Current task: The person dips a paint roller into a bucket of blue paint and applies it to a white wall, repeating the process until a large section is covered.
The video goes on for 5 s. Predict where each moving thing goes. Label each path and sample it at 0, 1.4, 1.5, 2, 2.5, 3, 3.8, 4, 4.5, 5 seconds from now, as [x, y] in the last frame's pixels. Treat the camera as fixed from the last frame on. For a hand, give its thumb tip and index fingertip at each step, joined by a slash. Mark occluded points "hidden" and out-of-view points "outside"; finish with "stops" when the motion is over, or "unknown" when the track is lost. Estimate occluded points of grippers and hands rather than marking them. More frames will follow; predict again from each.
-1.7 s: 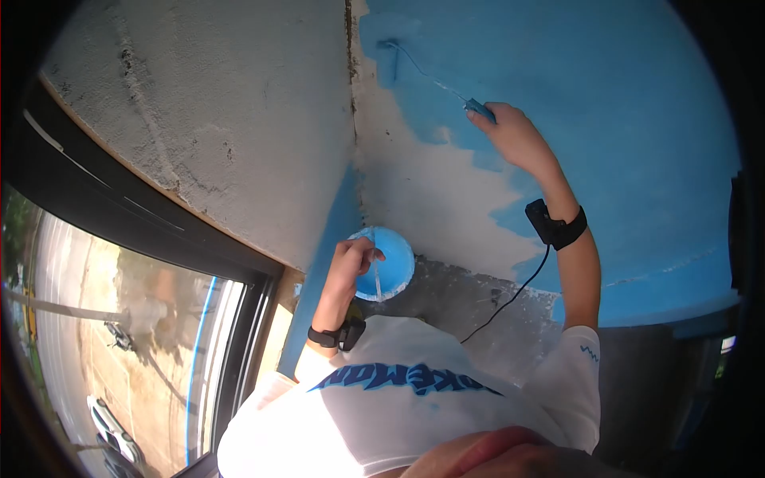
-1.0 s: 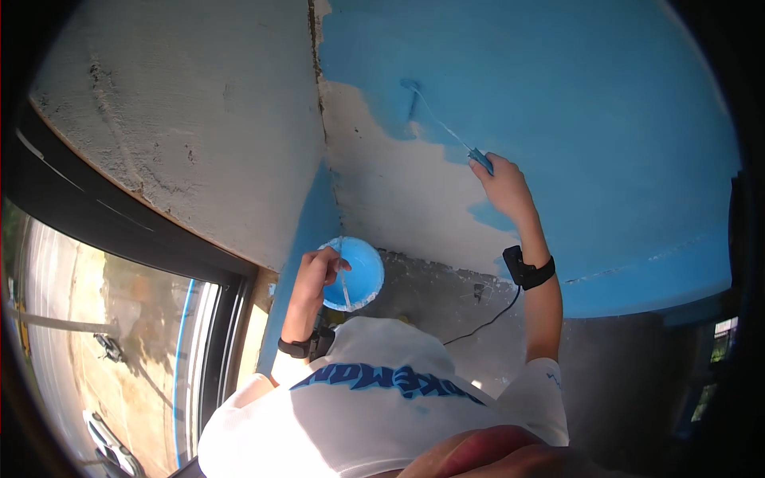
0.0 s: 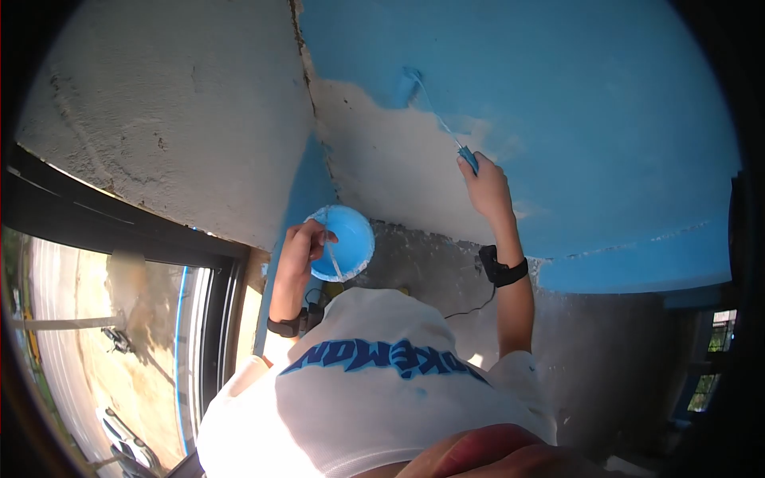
small paint roller with blue handle: [435, 114] [369, 121] [347, 119] [441, 151] [502, 175] [444, 148] [383, 98] [368, 29] [341, 10] [379, 108]
small bucket of blue paint: [338, 243] [336, 253] [333, 256] [354, 248] [413, 218] [387, 202] [361, 198] [357, 199] [341, 212] [342, 226]
left hand: [321, 225]/[322, 238] [320, 239]/[323, 251] [319, 242]/[322, 255] [343, 231]/[346, 244] [385, 201]/[384, 214] [364, 188]/[363, 201] [350, 191]/[349, 202] [348, 189]/[348, 202] [335, 201]/[336, 215] [334, 216]/[338, 225]
right hand: [465, 160]/[474, 171] [396, 155]/[410, 158] [376, 149]/[390, 151] [461, 192]/[470, 198] [511, 217]/[516, 226] [465, 188]/[473, 193] [409, 148]/[419, 162] [388, 91]/[401, 111] [338, 61]/[343, 81] [378, 156]/[379, 166]

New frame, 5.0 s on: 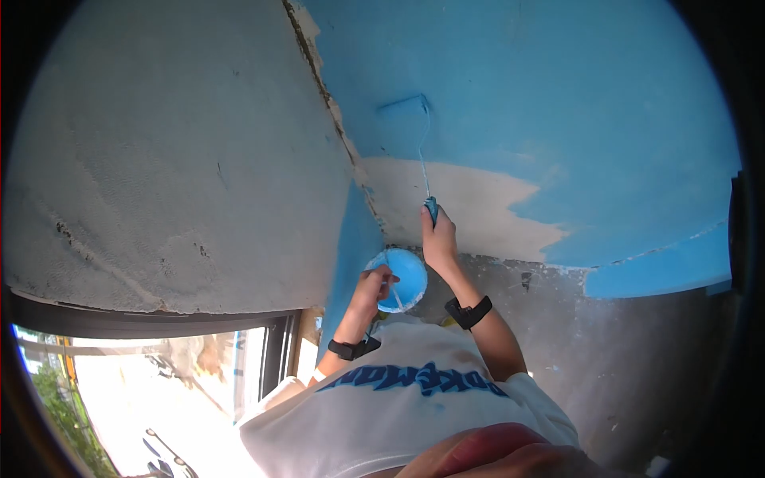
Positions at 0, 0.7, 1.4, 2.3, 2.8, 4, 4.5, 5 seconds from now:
small paint roller with blue handle: [422, 155] [355, 44] [416, 170] [374, 122] [404, 183] [410, 184] [453, 106] [480, 208]
left hand: [387, 270]/[391, 279] [383, 267]/[383, 277] [383, 270]/[386, 277] [377, 271]/[381, 277] [379, 273]/[383, 280] [377, 266]/[381, 273] [375, 255]/[377, 265] [375, 261]/[376, 272]
right hand: [427, 208]/[429, 217] [372, 108]/[381, 136] [425, 221]/[431, 231] [387, 180]/[392, 191] [416, 228]/[421, 236] [428, 230]/[435, 235] [461, 172]/[461, 182] [480, 247]/[480, 254]

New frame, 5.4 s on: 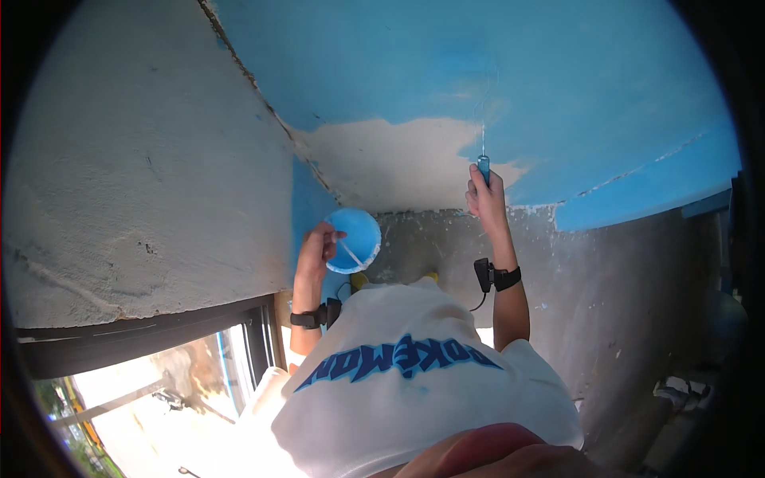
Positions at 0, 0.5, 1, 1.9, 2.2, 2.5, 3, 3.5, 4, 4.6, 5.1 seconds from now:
small paint roller with blue handle: [485, 115] [473, 152] [500, 120] [459, 162] [446, 94] [436, 116] [457, 156] [520, 116] [482, 173] [549, 133] [495, 167]
left hand: [330, 227]/[333, 235] [330, 217]/[331, 229] [312, 213]/[314, 222] [317, 211]/[319, 220] [312, 211]/[316, 221] [312, 212]/[314, 222] [314, 209]/[317, 221] [311, 212]/[314, 221] [315, 212]/[318, 221] [310, 214]/[312, 223] [308, 212]/[314, 225]
right hand: [473, 168]/[478, 186] [468, 196]/[468, 210] [486, 174]/[494, 193] [451, 210]/[458, 222] [441, 158]/[455, 178] [433, 162]/[437, 179] [459, 202]/[465, 213] [502, 166]/[509, 182] [474, 213]/[477, 223] [527, 182]/[538, 197] [481, 206]/[488, 214]

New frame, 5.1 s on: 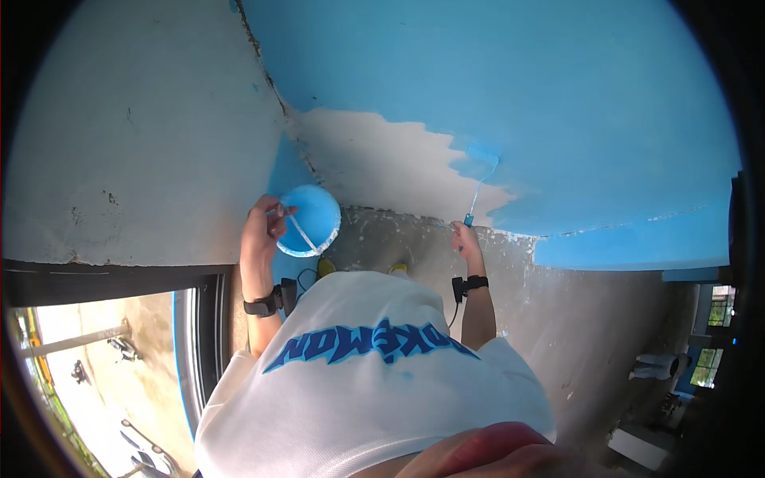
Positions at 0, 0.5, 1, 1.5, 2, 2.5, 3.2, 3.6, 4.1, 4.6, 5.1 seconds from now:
small paint roller with blue handle: [479, 184] [494, 164] [457, 166] [449, 184] [500, 127] [454, 171] [320, 117] [328, 122] [420, 145] [319, 134] [347, 140]
right hand: [457, 220]/[462, 230] [468, 210]/[473, 227] [437, 207]/[440, 218] [431, 222]/[435, 233] [467, 176]/[474, 193] [435, 210]/[437, 221] [357, 144]/[379, 155] [358, 148]/[375, 151] [446, 186]/[461, 193] [348, 161]/[365, 166] [368, 177]/[382, 187]

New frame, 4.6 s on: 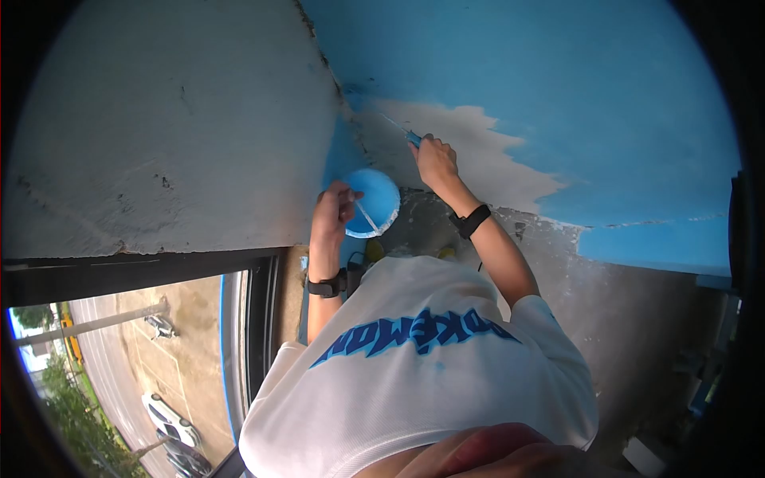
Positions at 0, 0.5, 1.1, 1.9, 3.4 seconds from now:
small paint roller with blue handle: [384, 116] [412, 123] [412, 124] [421, 119] [413, 108]
right hand: [414, 144]/[430, 150] [433, 161]/[446, 171] [430, 160]/[442, 171] [440, 159]/[453, 166] [453, 149]/[461, 139]

